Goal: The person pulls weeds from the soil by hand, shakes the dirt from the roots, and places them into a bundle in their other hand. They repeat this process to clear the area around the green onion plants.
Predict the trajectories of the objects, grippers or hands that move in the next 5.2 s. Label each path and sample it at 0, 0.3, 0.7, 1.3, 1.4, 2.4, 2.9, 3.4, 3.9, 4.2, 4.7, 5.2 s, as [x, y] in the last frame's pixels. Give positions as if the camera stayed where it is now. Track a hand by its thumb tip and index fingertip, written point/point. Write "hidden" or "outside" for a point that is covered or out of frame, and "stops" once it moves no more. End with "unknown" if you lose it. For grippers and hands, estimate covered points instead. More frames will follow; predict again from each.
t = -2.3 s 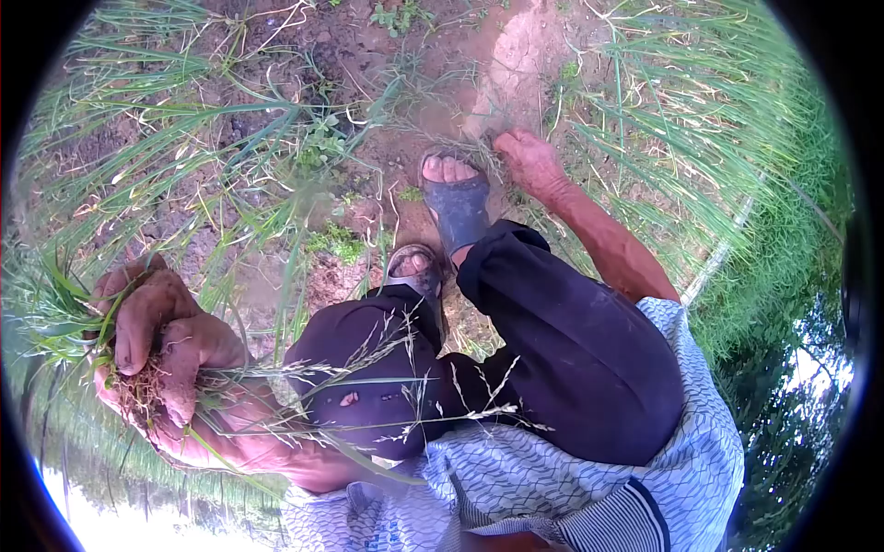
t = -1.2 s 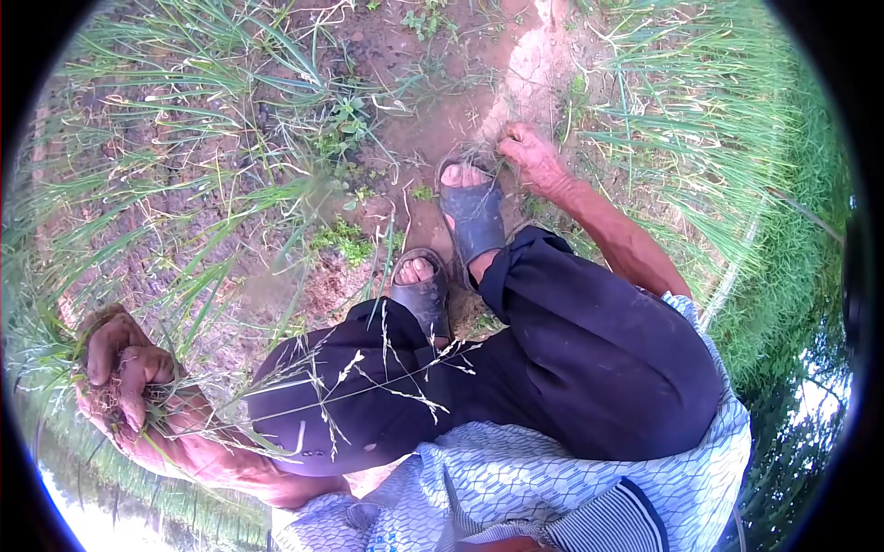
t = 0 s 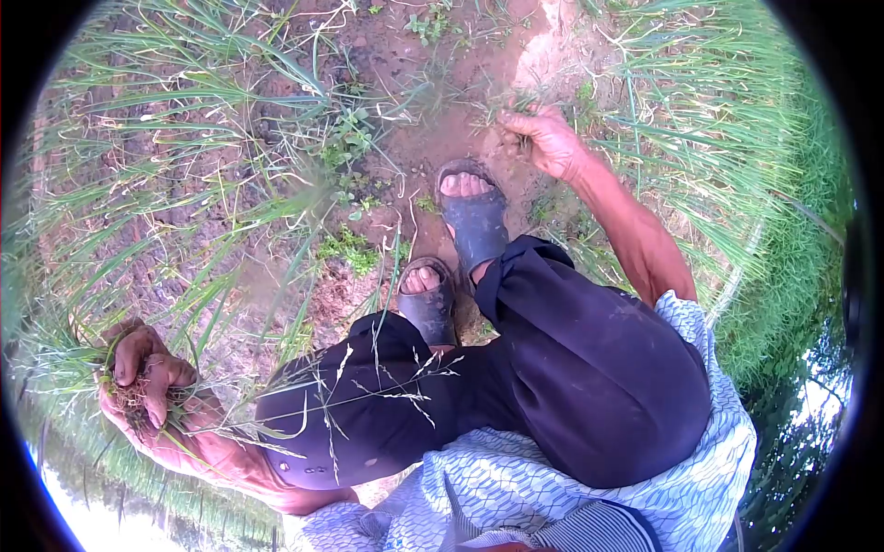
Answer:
bundle of grassy weeds with roots: [105, 370] [106, 376] [106, 370] [103, 347] [102, 350] [102, 358] [102, 367] [105, 372] [102, 355] [108, 391] [116, 431] [147, 422]
clump of grass and broadleaf weeds: [506, 110] [434, 97] [427, 95] [435, 75] [430, 77] [439, 26] [399, 25] [345, 76] [431, 25] [422, 25] [427, 29] [439, 161]
left hand: [110, 386]/[109, 349] [108, 394]/[107, 352] [107, 384]/[108, 346] [101, 364]/[106, 318] [102, 365]/[107, 318] [103, 381]/[103, 332] [105, 386]/[106, 344] [106, 393]/[105, 348] [101, 378]/[103, 332] [109, 412]/[105, 367] [122, 442]/[122, 413] [167, 434]/[168, 414]
right hand: [505, 115]/[501, 106] [456, 110]/[442, 86] [455, 101]/[435, 87] [453, 80]/[441, 53] [454, 80]/[437, 56] [459, 44]/[450, 12] [399, 46]/[400, 29] [352, 82]/[348, 67] [460, 25]/[447, 15] [448, 19]/[448, 20] [449, 33]/[450, 27] [474, 169]/[441, 163]

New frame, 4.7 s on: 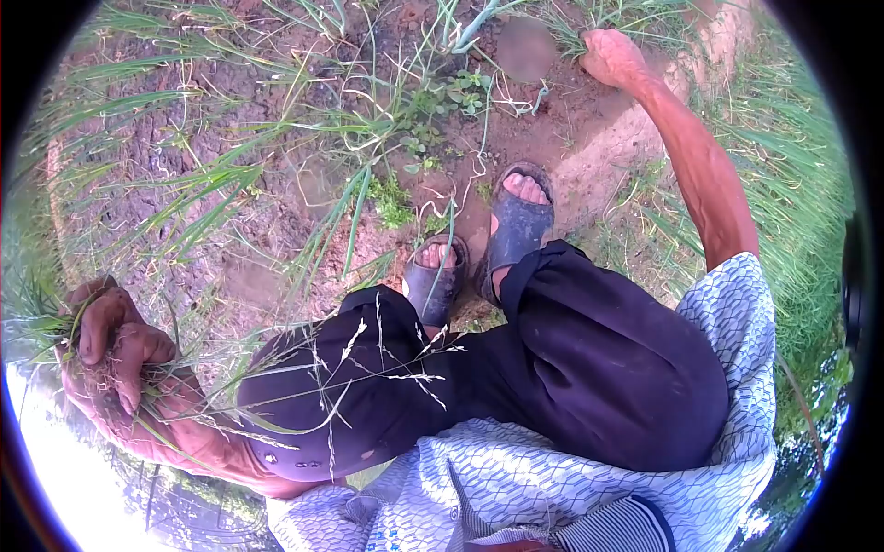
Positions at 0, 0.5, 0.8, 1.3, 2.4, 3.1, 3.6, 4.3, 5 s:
bundle of grassy weeds with roots: [64, 331] [102, 318] [121, 350] [143, 315] [163, 295] [195, 280] stops
clump of grass and broadleaf weeds: [569, 41] [533, 162] [460, 199] [422, 162] [402, 121] [394, 138] [402, 116] [407, 108] [390, 138]
left hand: [68, 351]/[78, 306] [123, 341]/[132, 314] [137, 333]/[146, 314] [144, 322]/[154, 306] [163, 309]/[171, 288] [210, 286]/[215, 277] [213, 282]/[217, 267] [219, 279]/[221, 264] [217, 281]/[223, 273]
right hand: [587, 57]/[589, 52] [561, 186]/[534, 164] [502, 200]/[477, 189] [458, 189]/[435, 165] [430, 149]/[427, 139] [440, 137]/[417, 111] [440, 114]/[432, 103] [440, 98]/[433, 87] [421, 133]/[402, 123]

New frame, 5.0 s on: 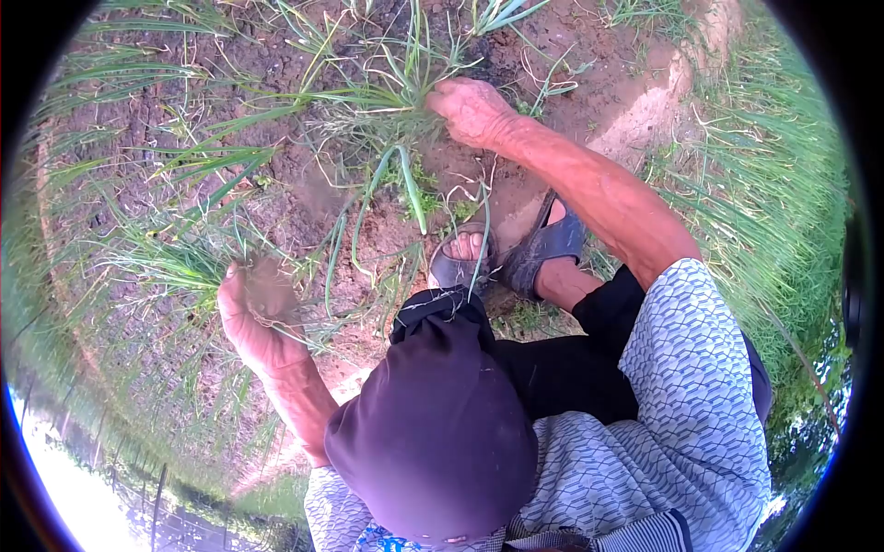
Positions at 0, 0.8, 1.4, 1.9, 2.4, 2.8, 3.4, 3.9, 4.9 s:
bundle of grassy weeds with roots: [207, 270] [210, 271] [215, 272] [177, 237] [131, 317] [151, 409] [158, 370] [160, 378] [168, 372]
clump of grass and broadleaf weeds: [417, 119] [434, 71] [369, 103] [303, 89] [185, 310] hidden hidden hidden hidden
left hand: [227, 273]/[235, 262] [232, 277]/[239, 267] [234, 277]/[241, 266] [185, 239]/[195, 217] [122, 321]/[118, 284] [152, 437]/[135, 395] [170, 397]/[158, 336] [176, 405]/[162, 368] [187, 389]/[176, 344]
right hand: [451, 114]/[430, 103] [419, 107]/[426, 111] [395, 114]/[396, 102] [236, 89]/[247, 97] [273, 285]/[266, 271] [487, 124]/[485, 123] [491, 136]/[486, 131] [471, 157]/[472, 152] [475, 208]/[469, 201]

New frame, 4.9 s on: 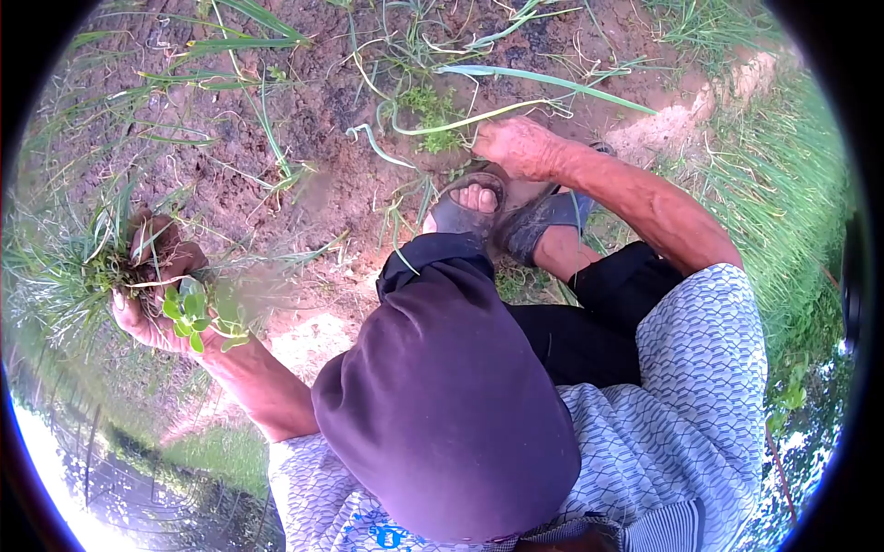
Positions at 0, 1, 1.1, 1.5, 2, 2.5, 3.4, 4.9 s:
bundle of grassy weeds with roots: [108, 269] [113, 236] [113, 231] [120, 244] [117, 247] [123, 244] [124, 279] [140, 266]
tuft of small-leaved bright green weeds: [432, 117] [423, 106] [422, 105] [436, 100] [422, 109] [420, 119] [391, 124] [444, 113]
left hand: [127, 295]/[126, 232] [128, 272]/[134, 203] [128, 265]/[134, 201] [129, 282]/[138, 204] [128, 286]/[137, 207] [139, 288]/[139, 214] [141, 317]/[141, 239] [155, 294]/[160, 226]
right hand: [497, 158]/[491, 149] [446, 145]/[443, 132] [445, 146]/[440, 135] [457, 114]/[454, 86] [442, 123]/[445, 111] [433, 125]/[438, 113] [400, 146]/[403, 135] [447, 125]/[442, 114]

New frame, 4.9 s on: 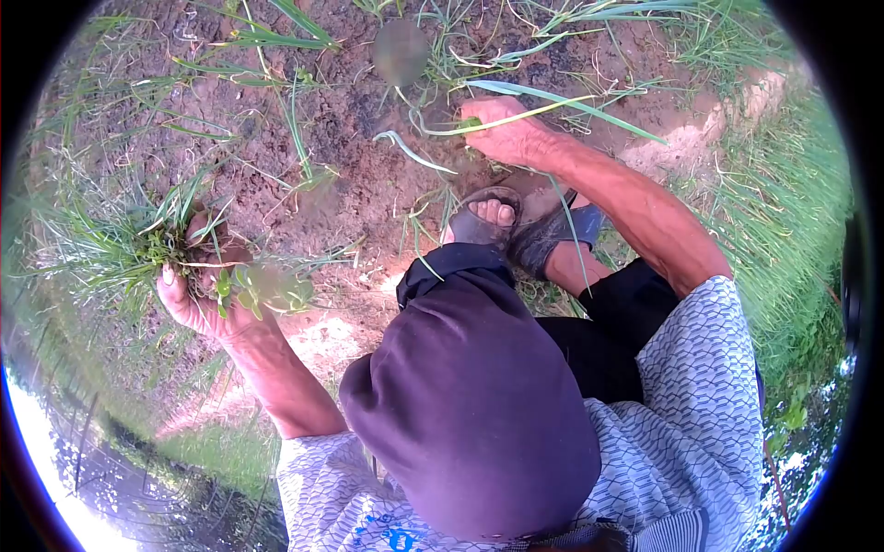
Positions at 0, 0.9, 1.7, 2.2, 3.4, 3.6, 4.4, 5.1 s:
bundle of grassy weeds with roots: [157, 248] [164, 239] [167, 233] [179, 239] [175, 255] [179, 264] [185, 300] [177, 294]
tuft of small-leaved bright green weeds: [467, 124] hidden [488, 7] [519, 11] [397, 28] [384, 38] [284, 82] [286, 68]
left hand: [171, 278]/[182, 210] [181, 262]/[187, 222] [185, 264]/[182, 216] [196, 265]/[207, 214] [197, 280]/[209, 224] [200, 289]/[205, 240] [209, 322]/[206, 276] [199, 313]/[196, 278]
right hand: [470, 136]/[465, 125] [433, 96]/[426, 88] outside outside [400, 22]/[391, 10] [400, 38]/[389, 30] [302, 73]/[296, 73] [308, 47]/[308, 43]

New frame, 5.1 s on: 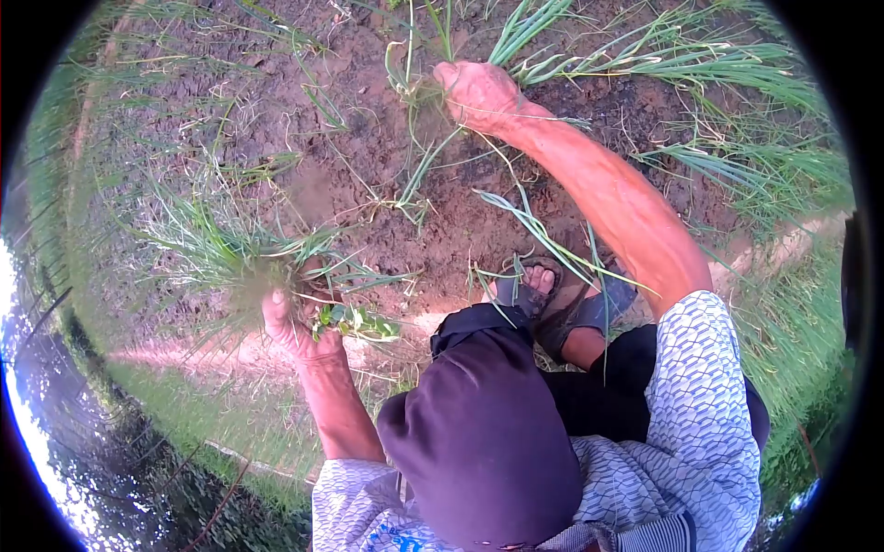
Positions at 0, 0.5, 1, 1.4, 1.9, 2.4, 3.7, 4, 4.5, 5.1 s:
bundle of grassy weeds with roots: [257, 268] [288, 214] [321, 233] outside outside outside [317, 69] [329, 145] [355, 116] [379, 127]
tuft of small-leaved bright green weeds: [428, 94] [302, 165] [351, 258] hidden hidden hidden hidden hidden hidden hidden
left hand: [278, 297]/[281, 260] [300, 259]/[328, 167] [327, 243]/[364, 146] outside outside outside [370, 49]/[317, 49] [360, 101]/[313, 93] [385, 119]/[336, 108] [398, 131]/[346, 124]
right hand: [456, 86]/[457, 81] [336, 188]/[316, 161] [393, 269]/[326, 252] [750, 346]/[744, 280] [750, 270]/[749, 268] [721, 258]/[721, 258] [732, 255]/[731, 250] [732, 252]/[732, 250] [759, 231]/[758, 232] [762, 237]/[759, 242]

